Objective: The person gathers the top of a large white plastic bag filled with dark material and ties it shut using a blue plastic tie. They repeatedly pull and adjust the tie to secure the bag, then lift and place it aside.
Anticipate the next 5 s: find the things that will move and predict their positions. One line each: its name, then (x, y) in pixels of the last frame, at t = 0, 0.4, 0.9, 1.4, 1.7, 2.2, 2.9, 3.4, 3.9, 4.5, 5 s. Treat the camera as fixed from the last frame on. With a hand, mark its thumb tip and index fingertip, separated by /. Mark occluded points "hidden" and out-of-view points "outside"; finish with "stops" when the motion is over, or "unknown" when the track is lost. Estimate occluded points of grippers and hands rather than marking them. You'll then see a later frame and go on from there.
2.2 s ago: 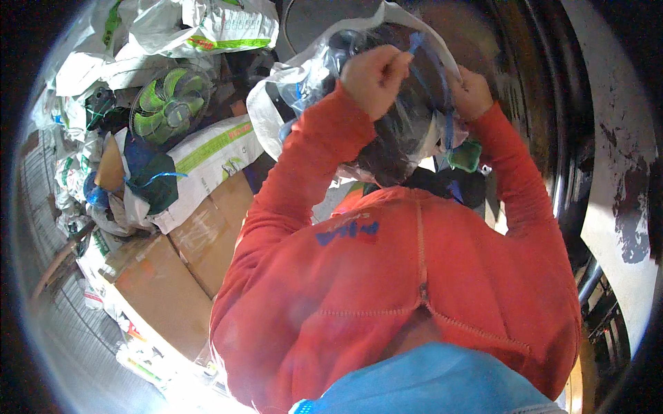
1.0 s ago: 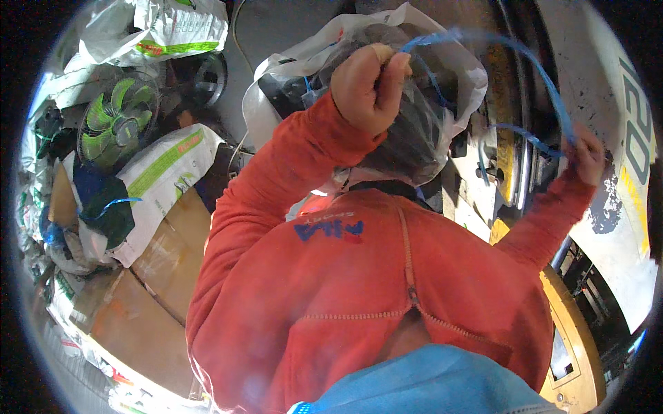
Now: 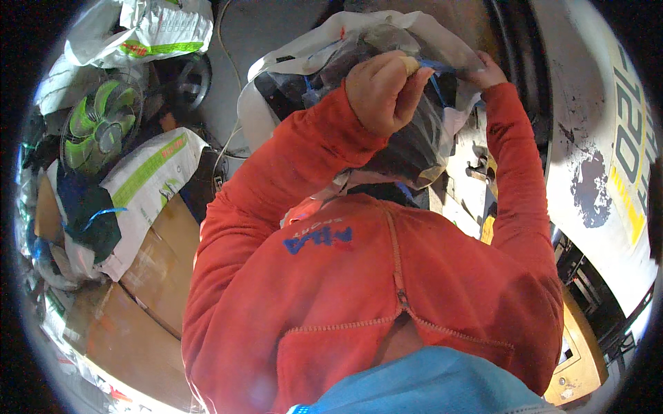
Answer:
large white sack filled with dark material: (363, 103) (363, 102) (371, 107) (371, 107) (368, 108) (370, 103) (382, 108) (388, 99) (386, 98) (371, 102) (363, 103)
blue plastic tie: (440, 67) (437, 71) (490, 49) (473, 28) (429, 48) (423, 65) (429, 40) (427, 51) (413, 48) (419, 46) (419, 50)
left hand: (426, 77)/(414, 75) (423, 80)/(411, 80) (420, 69)/(407, 71) (416, 65)/(404, 68) (414, 66)/(403, 71) (411, 66)/(399, 69) (406, 67)/(394, 70) (395, 71)/(391, 75) (400, 76)/(392, 77) stops
right hand: (457, 71)/(465, 56) (456, 70)/(464, 56) (554, 104)/(551, 98) (507, 88)/(505, 82) (467, 67)/(470, 61) (459, 74)/(459, 60) (474, 70)/(465, 70) (503, 62)/(497, 60) (472, 70)/(465, 63) (461, 77)/(468, 67) (450, 83)/(453, 73)

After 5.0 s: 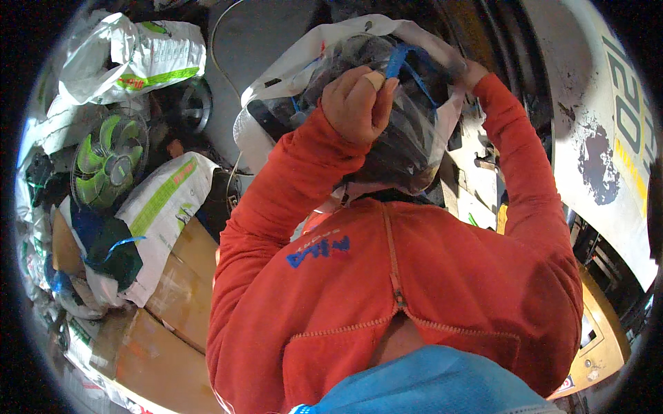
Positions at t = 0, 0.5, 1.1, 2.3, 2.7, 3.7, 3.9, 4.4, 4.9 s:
large white sack filled with dark material: (357, 114) (359, 106) (361, 110) (366, 105) (419, 126) (431, 147) (424, 153) (441, 174) (401, 183)
blue plastic tie: (406, 50) (408, 31) (421, 79) (433, 70) (471, 60) (446, 40) (448, 44) (492, 39) (439, 70)
left hand: (390, 82)/(381, 85) (384, 79)/(377, 84) (391, 85)/(383, 88) (393, 85)/(381, 86) (419, 83)/(405, 75) (476, 36)/(469, 47) (476, 34)/(471, 44) (473, 22)/(471, 35) (468, 30)/(456, 50)
right hand: (444, 77)/(446, 66) (454, 75)/(455, 75) (458, 77)/(459, 70) (480, 64)/(475, 64) (519, 44)/(514, 33) (448, 71)/(451, 63) (439, 68)/(442, 58) (545, 67)/(540, 66) unknown

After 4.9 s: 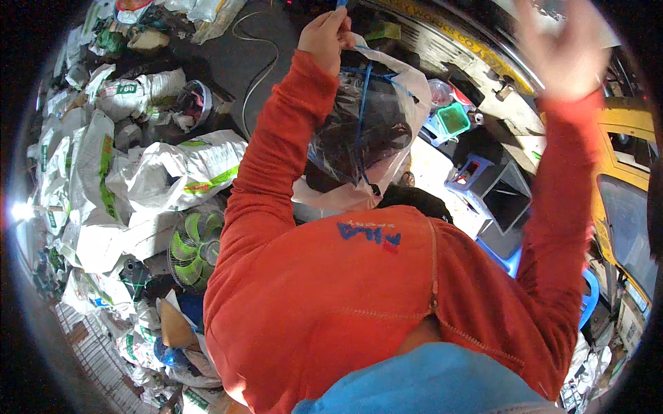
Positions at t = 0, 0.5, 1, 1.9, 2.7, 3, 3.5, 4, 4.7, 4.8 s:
large white sack filled with dark material: (365, 126) (353, 118) (345, 116) (338, 104) (350, 114) (349, 128) (337, 118) (356, 143) stops
blue plastic tie: (352, 47) (356, 29) (337, 17) (357, 58) (354, 5) (348, 58) (352, 135) (414, 183) (335, 159) (335, 161)
left hand: (338, 11)/(348, 27) (336, 64)/(337, 82) (313, 65)/(319, 84) (291, 44)/(305, 57) (318, 53)/(330, 64) (339, 69)/(347, 82) (331, 129)/(331, 131) (340, 120)/(338, 115) (351, 123)/(357, 115) (352, 126)/(358, 116)

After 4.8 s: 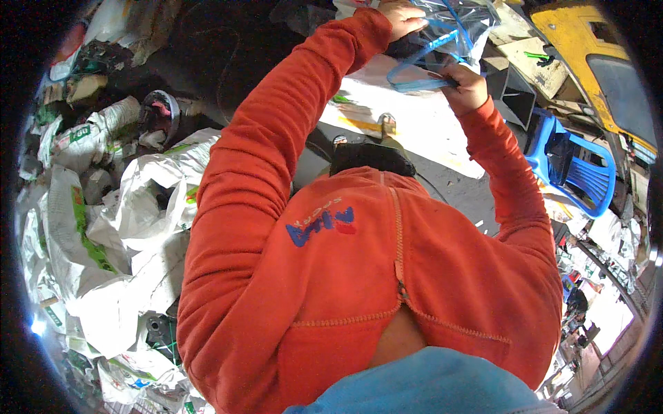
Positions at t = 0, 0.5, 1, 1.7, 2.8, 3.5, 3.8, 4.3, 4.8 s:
large white sack filled with dark material: (435, 41) (428, 33) (428, 46) (427, 60) (425, 59) (420, 60) (412, 63) (417, 50) (424, 46)
blue plastic tie: (414, 60) (424, 51) (501, 85) (443, 13) (457, 55) (441, 44) (440, 50) (418, 20) (441, 69)
left hand: (423, 24)/(421, 18) (424, 43)/(423, 38) (407, 74)/(412, 50) (422, 65)/(419, 55) (457, 31)/(445, 34) (428, 53)/(426, 42) (428, 54)/(423, 41) (416, 78)/(414, 74) (423, 84)/(426, 69)
right hand: (438, 83)/(440, 76) (434, 65)/(437, 62) (586, 99)/(574, 82) (515, 40)/(514, 30) (454, 40)/(459, 16) (461, 59)/(457, 51) (443, 78)/(436, 72) (434, 75)/(432, 59) (451, 91)/(438, 86)

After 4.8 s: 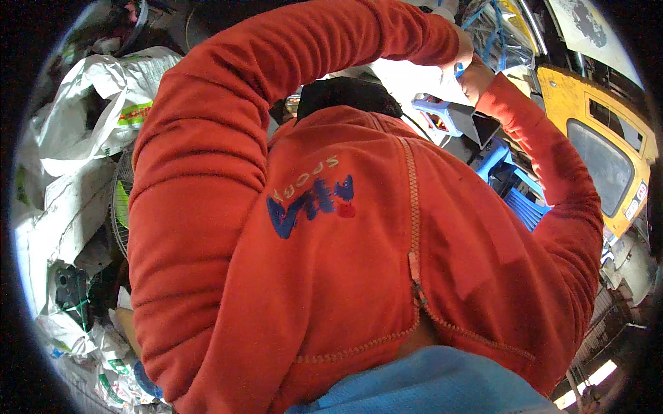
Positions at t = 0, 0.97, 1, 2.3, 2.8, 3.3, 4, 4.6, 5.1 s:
large white sack filled with dark material: (456, 43) (437, 40) (438, 40) (488, 34) (475, 40) (463, 29) (460, 27) (463, 20) (467, 22)
blue plastic tie: (461, 68) (447, 43) (448, 44) (490, 78) (480, 20) outside (503, 4) (483, 15) (476, 4)
left hand: (443, 73)/(449, 62) (436, 97)/(442, 86) (436, 97)/(439, 85) (458, 81)/(467, 71) (451, 51)/(456, 59) (467, 35)/(475, 47) (492, 20)/(490, 27) (480, 25)/(470, 28) (481, 25)/(470, 27)
right hand: (456, 90)/(446, 81) (445, 104)/(437, 93) (445, 103)/(436, 94) (527, 96)/(511, 113) (514, 14)/outside (468, 0)/outside (464, 4)/outside (494, 20)/(482, 6) (494, 23)/(482, 14)

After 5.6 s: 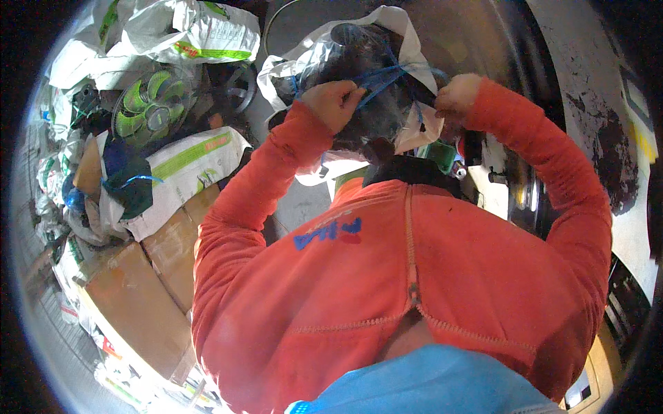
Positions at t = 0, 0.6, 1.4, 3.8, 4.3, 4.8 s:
large white sack filled with dark material: (357, 88) (355, 86) (378, 91) (368, 133) (368, 130) (375, 133)
blue plastic tie: (388, 75) (396, 77) (422, 62) (308, 3) (294, 35) (301, 52)
yellow sliding machine door with window: (596, 378) (596, 378) (596, 378) (565, 307) (616, 309) (616, 309)
left hand: (362, 95)/(354, 98) (364, 91)/(356, 95) (381, 81)/(379, 93) (272, 40)/(287, 41) (255, 58)/(272, 52) (257, 81)/(262, 75)
right hand: (442, 112)/(444, 108) (383, 16)/(379, 13) (468, 51)/(463, 54) (505, 365)/(507, 363) (565, 362)/(569, 358) (600, 327)/(602, 328)

